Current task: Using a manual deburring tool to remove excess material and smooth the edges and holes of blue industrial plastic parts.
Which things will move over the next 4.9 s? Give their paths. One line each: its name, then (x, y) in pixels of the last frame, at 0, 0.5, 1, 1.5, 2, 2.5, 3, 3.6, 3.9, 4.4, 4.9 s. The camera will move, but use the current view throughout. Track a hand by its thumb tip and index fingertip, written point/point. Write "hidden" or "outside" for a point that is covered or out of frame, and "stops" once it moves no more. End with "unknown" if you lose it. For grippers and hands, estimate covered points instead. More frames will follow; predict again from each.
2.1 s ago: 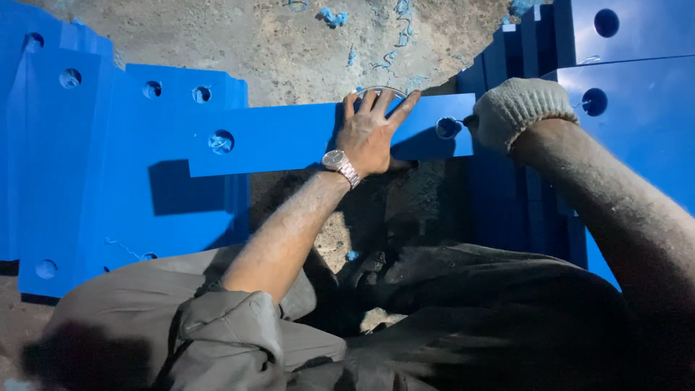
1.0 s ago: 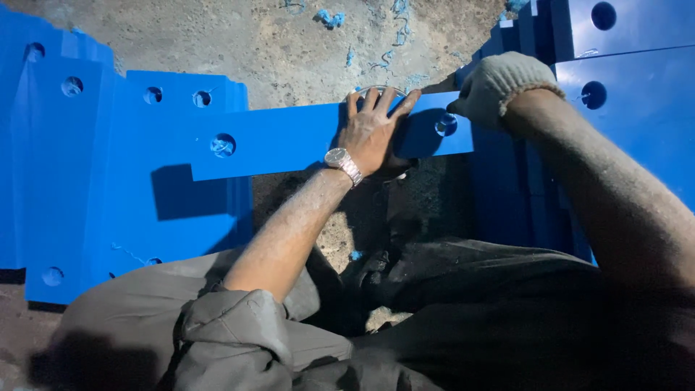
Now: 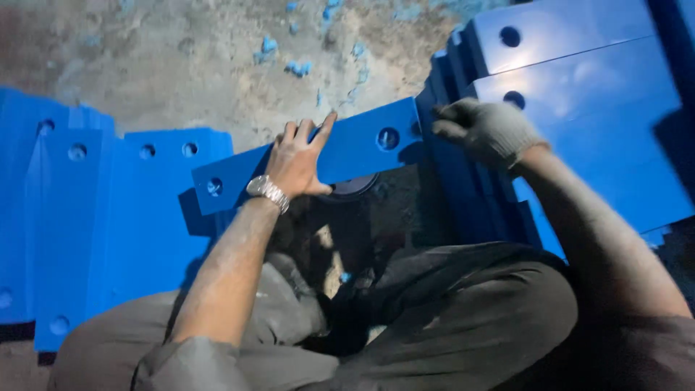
hand deburring tool: (439, 111) (654, 184) outside (687, 192) outside (414, 125) (353, 138) (356, 137) (378, 144) (374, 125) (409, 62)
blue two-hole plastic plate: (307, 157) (446, 124) (622, 130) (639, 91) (681, 66) hidden hidden hidden hidden hidden hidden
blue two-hole plastic plate: (68, 239) (68, 239) (68, 239) (68, 239) (68, 239) (68, 239) (68, 239) (68, 239) (65, 244) (115, 203) (262, 156)
left hand: (330, 190)/(336, 111) (466, 175)/(562, 102) (602, 168)/(631, 122) (612, 189)/(634, 139) (550, 194)/(565, 153) (296, 109)/(284, 101) (237, 178)/(176, 180) (153, 159)/(110, 156) (141, 197)/(73, 186) (188, 186)/(120, 151) (306, 179)/(287, 97)
right hand: (438, 131)/(450, 115) (628, 194)/(614, 199) (687, 266)/(680, 272) (652, 188)/(694, 198) (688, 165)/outside (423, 134)/(422, 120) (360, 151)/(364, 136) (375, 159)/(359, 132) (395, 142)/(380, 136) (374, 141)/(379, 132) (395, 77)/(412, 71)

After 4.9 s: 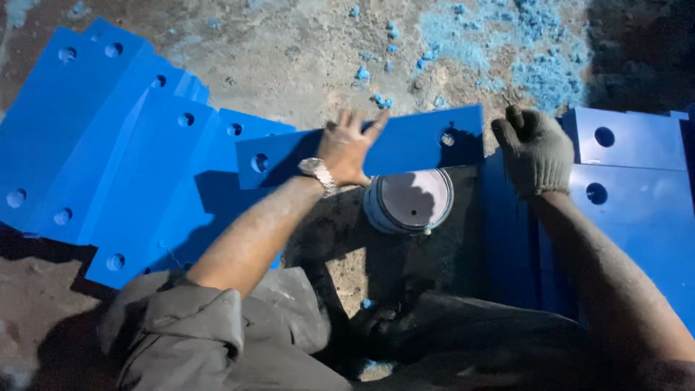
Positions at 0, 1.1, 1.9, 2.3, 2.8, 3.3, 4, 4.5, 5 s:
hand deburring tool: (515, 116) (481, 135) (463, 151) (456, 180) outside outside outside outside hidden
blue two-hole plastic plate: (358, 148) (398, 166) (391, 165) (391, 156) (656, 176) outside outside outside hidden
left hand: (371, 186)/(388, 108) (327, 171)/(318, 138) (325, 146)/(319, 113) (316, 79)/(304, 84) (627, 238)/(674, 235) outside (494, 206)/(490, 201) (510, 188)/(503, 186) (362, 152)/(349, 145)
right hand: (496, 125)/(513, 126) (477, 144)/(481, 137) (475, 186)/(464, 144) (443, 220)/(467, 165) (687, 304)/outside outside outside outside unknown

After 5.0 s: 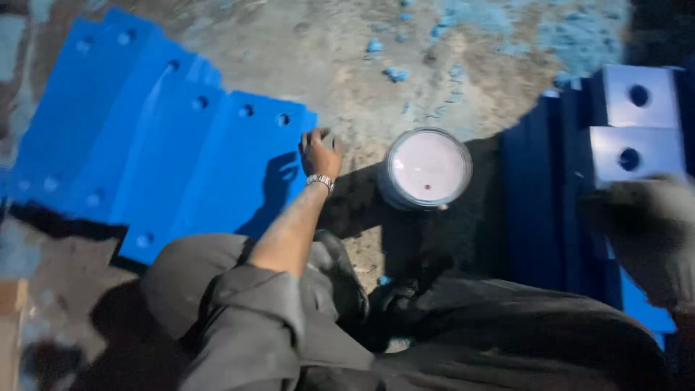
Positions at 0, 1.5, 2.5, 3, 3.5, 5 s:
hand deburring tool: hidden (424, 186) (434, 183) (440, 182) (478, 133) (508, 172)
blue two-hole plastic plate: (172, 172) (164, 174) (197, 184) (246, 185) (335, 148) (412, 189)
left hand: (341, 141)/(327, 134) (246, 133)/(220, 107) (266, 146)/(263, 124) (301, 194)/(280, 142) (373, 174)/(359, 94) (322, 170)/(324, 143)

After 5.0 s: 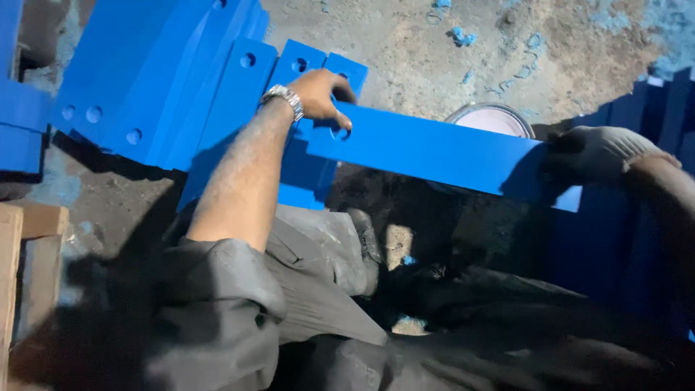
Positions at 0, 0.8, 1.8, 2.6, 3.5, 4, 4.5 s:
hand deburring tool: (558, 141) (560, 145) (513, 123) (535, 134) (540, 149) (547, 136) (540, 141)
blue two-hole plastic plate: (445, 155) (482, 142) (468, 138) (427, 137) (403, 144) stops
left hand: (346, 130)/(350, 99) (518, 164)/(491, 93) (371, 167)/(380, 133) (392, 161)/(400, 104) (450, 168)/(477, 108) (455, 152)/(481, 111) (445, 162)/(478, 111)
right hand: (563, 158)/(567, 138) (593, 159)/(600, 148) (517, 143)/(529, 132) (532, 144)/(548, 131) (552, 154)/(554, 151) (555, 144)/(570, 135) (551, 145)/(567, 142)

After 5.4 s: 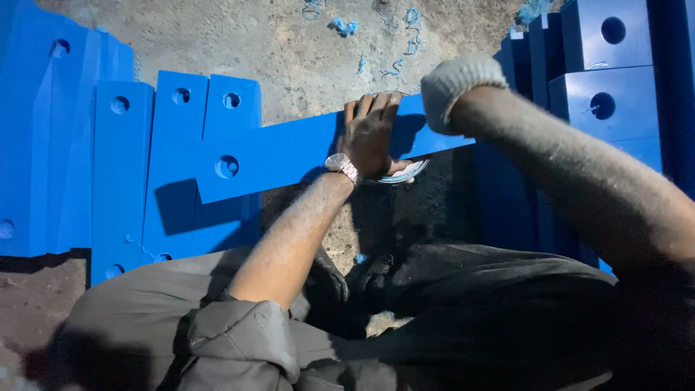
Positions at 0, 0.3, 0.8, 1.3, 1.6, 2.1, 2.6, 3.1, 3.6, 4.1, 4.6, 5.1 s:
hand deburring tool: (455, 107) (457, 108) (465, 83) (461, 101) (475, 110) (474, 108) (468, 138) (462, 132) (456, 126) (521, 111) (676, 199) (671, 292)
blue two-hole plastic plate: (335, 146) (337, 146) (332, 139) (365, 165) (337, 152) (349, 149) (347, 154) (354, 154) (334, 149) (335, 130) (524, 106) (640, 170)
left hand: (406, 166)/(396, 92) (386, 149)/(399, 92) (383, 170)/(401, 109) (398, 162)/(385, 102) (388, 170)/(386, 111) (418, 156)/(427, 95) (417, 159)/(423, 101) (437, 172)/(429, 108) (388, 154)/(418, 102) (339, 171)/(368, 101) (502, 185)/(651, 158) (594, 173)/(637, 196)
right hand: (446, 112)/(456, 116) (458, 105)/(489, 111) (473, 93)/(480, 91) (466, 111)/(470, 102) (482, 115)/(482, 106) (480, 113)/(488, 105) (479, 144)/(484, 143) (448, 137)/(449, 136) (453, 134)/(469, 136) (510, 140)/(522, 133) (609, 260)/outside (633, 300)/outside

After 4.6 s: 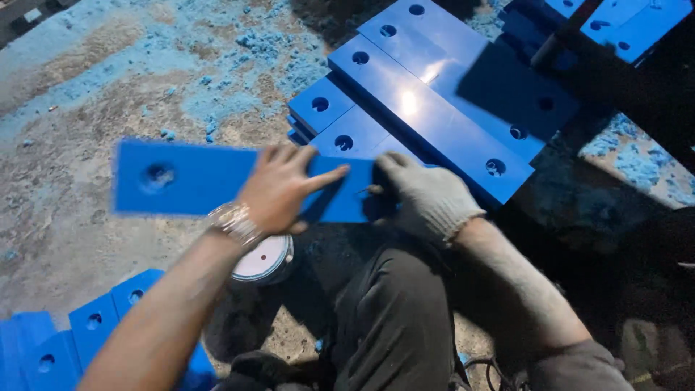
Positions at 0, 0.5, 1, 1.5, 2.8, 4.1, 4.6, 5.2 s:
hand deburring tool: (379, 179) (450, 220) (389, 209) (244, 231) (237, 163) (248, 208) (270, 214) hidden
blue two-hole plastic plate: (277, 185) (393, 160) (372, 147) stops
blue two-hole plastic plate: (113, 341) (113, 341) (113, 341) (144, 358) (125, 306) (141, 306) (131, 314) (124, 316)
left hand: (301, 234)/(351, 168) (374, 179)/(403, 175) (279, 243)/(272, 222) (181, 328)/(140, 321) (215, 290)/(190, 230) (217, 251)/(214, 226) (226, 266)/(232, 224) (243, 252)/(230, 218)
right hand: (381, 235)/(374, 159) (437, 241)/(457, 200) (383, 221)/(385, 203) (250, 238)/(252, 226) (237, 169)/(254, 163) (253, 209)/(263, 197) (269, 214)/(286, 203) (258, 224)/(269, 219)

